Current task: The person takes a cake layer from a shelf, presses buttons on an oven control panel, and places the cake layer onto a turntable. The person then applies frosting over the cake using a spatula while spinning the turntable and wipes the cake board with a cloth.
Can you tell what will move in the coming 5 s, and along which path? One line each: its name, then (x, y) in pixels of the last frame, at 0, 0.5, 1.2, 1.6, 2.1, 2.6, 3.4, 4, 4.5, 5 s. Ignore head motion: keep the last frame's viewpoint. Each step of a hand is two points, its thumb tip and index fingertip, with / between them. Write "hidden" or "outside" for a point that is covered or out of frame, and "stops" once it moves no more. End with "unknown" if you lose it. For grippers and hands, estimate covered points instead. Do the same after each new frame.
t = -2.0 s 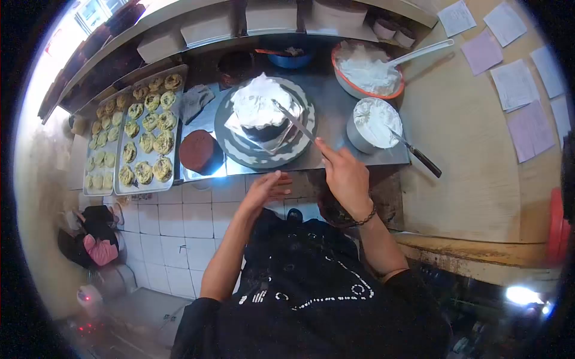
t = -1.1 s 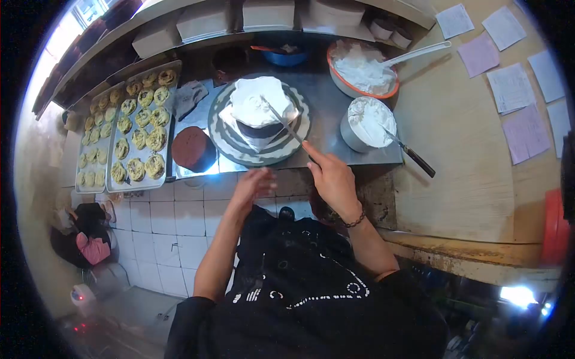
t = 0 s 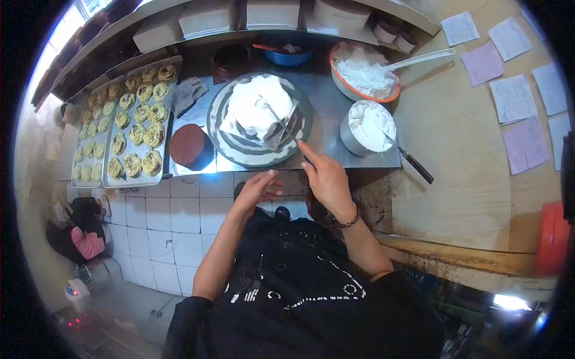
long metal spatula with black handle: (291, 136) (284, 150) (390, 191) (392, 154) (385, 165) (279, 71) (205, 109) (201, 118) (216, 114) (229, 101)
white frosted cake on foil board: (260, 109) (259, 105) (254, 107) (254, 107) (254, 107) (261, 107) (268, 110) (266, 111) (267, 109) (271, 110)
left hand: (273, 171)/(276, 178) (244, 163)/(247, 158) (300, 190)/(301, 183) (349, 172)/(340, 147) (329, 185)/(328, 167) (244, 162)/(252, 161) (242, 147)/(243, 145) (241, 147)/(240, 143) (234, 145)/(235, 142) (231, 158)/(247, 152)
right hand: (306, 165)/(302, 143) (295, 171)/(289, 153) (392, 211)/(403, 199) (399, 160)/(401, 159) (392, 171)/(390, 173) (313, 59)/(299, 55) (210, 96)/(215, 93) (209, 103)/(207, 101) (230, 95)/(223, 97) (246, 83)/(243, 85)

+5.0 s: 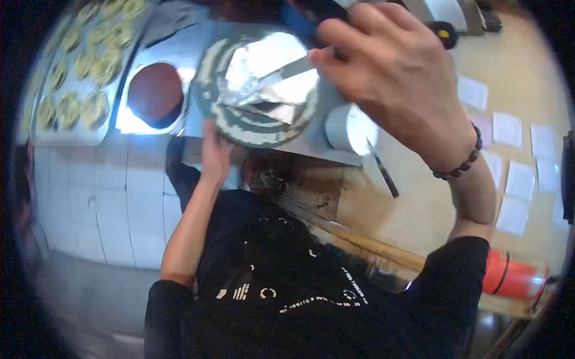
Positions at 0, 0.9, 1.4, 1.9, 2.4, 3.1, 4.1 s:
long metal spatula with black handle: (298, 66) (370, 167) (383, 114) (287, 57) (275, 66) (277, 77) (438, 125)
round green and white turntable: (258, 92) (261, 87) (266, 89) (271, 89) (268, 90) (268, 91) (287, 94)
white frosted cake on foil board: (270, 74) (268, 68) (281, 71) (291, 76) (288, 77) (288, 78) (304, 81)
left hand: (206, 122)/(223, 116) (346, 161)/(339, 130) (262, 143)/(266, 144) (275, 129)/(271, 128) (275, 127)/(267, 122) (265, 124)/(265, 122) (307, 177)/(305, 158)
right hand: (347, 62)/(339, 60) (377, 173)/(372, 170) (412, 142)/(409, 127) (321, 56)/(325, 54) (306, 55)/(302, 56) (311, 62)/(300, 57) (457, 136)/(450, 128)

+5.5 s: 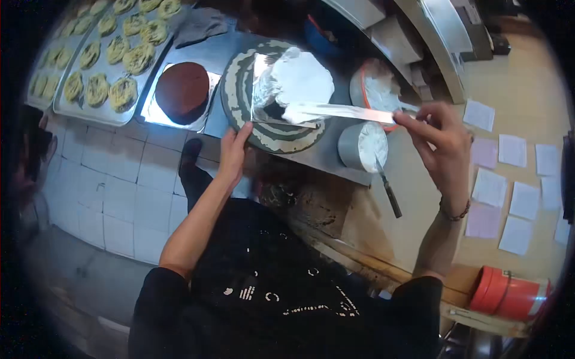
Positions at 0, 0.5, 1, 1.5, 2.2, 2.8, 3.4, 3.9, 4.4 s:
long metal spatula with black handle: (373, 115) (284, 72) (271, 57) (276, 49) (280, 88) (283, 68) (422, 137) (388, 183) (399, 189)
left hand: (247, 124)/(251, 123) (246, 117)/(251, 118) (249, 108)/(250, 106) (256, 127)/(258, 126) (264, 135)/(266, 134) (268, 146)/(270, 145) (286, 184)/(287, 167) (297, 187)/(295, 174) (292, 185)/(290, 171)
right hand: (414, 131)/(402, 113) (324, 67)/(311, 65) (301, 54)/(308, 55) (304, 49)/(314, 54) (310, 85)/(315, 85) (313, 69)/(318, 70) (439, 148)/(432, 142) (394, 194)/(391, 194) (404, 200)/(400, 195)

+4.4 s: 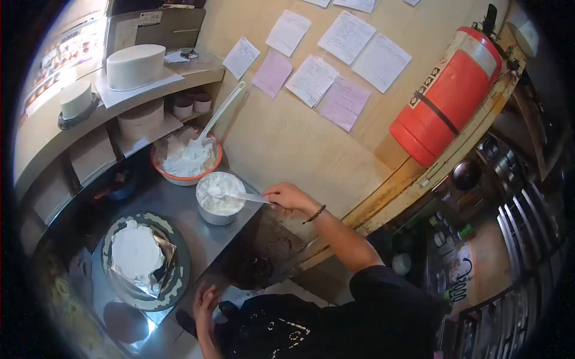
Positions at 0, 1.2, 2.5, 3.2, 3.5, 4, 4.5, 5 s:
long metal spatula with black handle: (255, 197) (123, 295) (116, 298) (128, 293) (119, 282) (156, 201) (274, 192) (154, 233)
round green and white turntable: (145, 261) (154, 258) (153, 255) (156, 253) stops
white frosted cake on foil board: (138, 253) (145, 250) (144, 248) (147, 245) stops
left hand: (208, 292)/(203, 281) (169, 298)/(164, 290) (164, 301)/(164, 293) (171, 298)/(170, 288) (178, 294)/(177, 285) (166, 304)/(165, 297) (171, 301)/(166, 295) (169, 299)/(165, 290)
right hand: (268, 198)/(263, 197) (119, 278)/(118, 276) (111, 280)/(107, 285) (123, 280)/(123, 275) (122, 270)/(124, 264) (172, 182)/(162, 186) (282, 186)/(278, 185) (171, 201)/(150, 218)

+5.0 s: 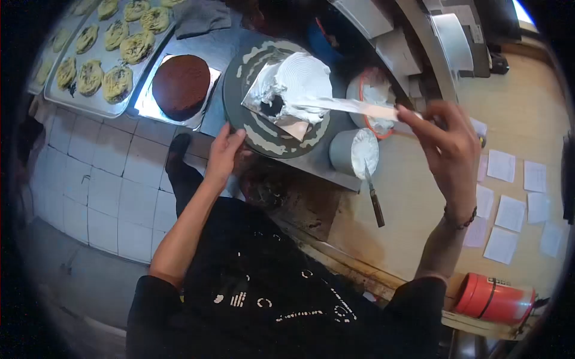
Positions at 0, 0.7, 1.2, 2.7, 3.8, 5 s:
long metal spatula with black handle: (377, 111) (287, 69) (292, 81) (290, 87) (293, 102) (301, 108)
left hand: (242, 130)/(245, 121) (252, 138)/(257, 131) (242, 130)/(246, 122) (244, 128)/(246, 123) (236, 121)/(240, 116) (258, 146)/(263, 144)
right hand: (424, 129)/(407, 110) (321, 73)/(306, 67) (328, 81)/(307, 71) (325, 89)/(315, 81) (325, 104)/(326, 99) (331, 111)/(327, 103)

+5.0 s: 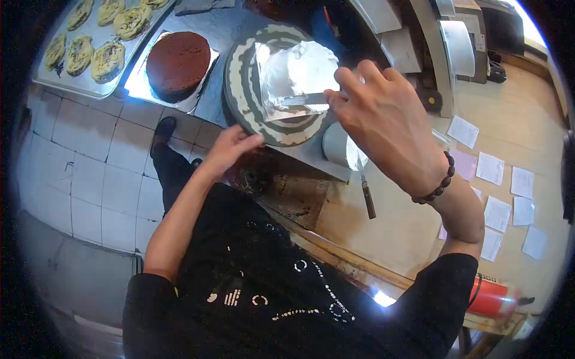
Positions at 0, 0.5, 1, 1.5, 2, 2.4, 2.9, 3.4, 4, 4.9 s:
long metal spatula with black handle: (318, 99) (378, 164) (350, 185) (366, 190) (355, 156) (330, 150) (332, 150) (341, 153) (340, 152) (338, 145)
round green and white turntable: (277, 86) (286, 94) (271, 88) (282, 94) stops
white frosted cake on foil board: (300, 77) (304, 88) (279, 71) (290, 76) stops
left hand: (257, 133)/(260, 131) (240, 116)/(239, 103) (211, 110)/(214, 110) (234, 118)/(233, 110) (230, 116)/(231, 116) (228, 110)/(231, 112) (241, 126)/(239, 125) (258, 142)/(256, 145) (253, 133)/(246, 134) (247, 125)/(245, 132)
right hand: (351, 106)/(346, 97) (406, 176)/(396, 166) (344, 209)/(353, 192) (371, 198)/(369, 194) (363, 190)/(364, 174) (337, 175)/(342, 159) (335, 174)/(339, 157) (339, 181)/(346, 163) (337, 180)/(344, 162) (333, 176)/(341, 157)

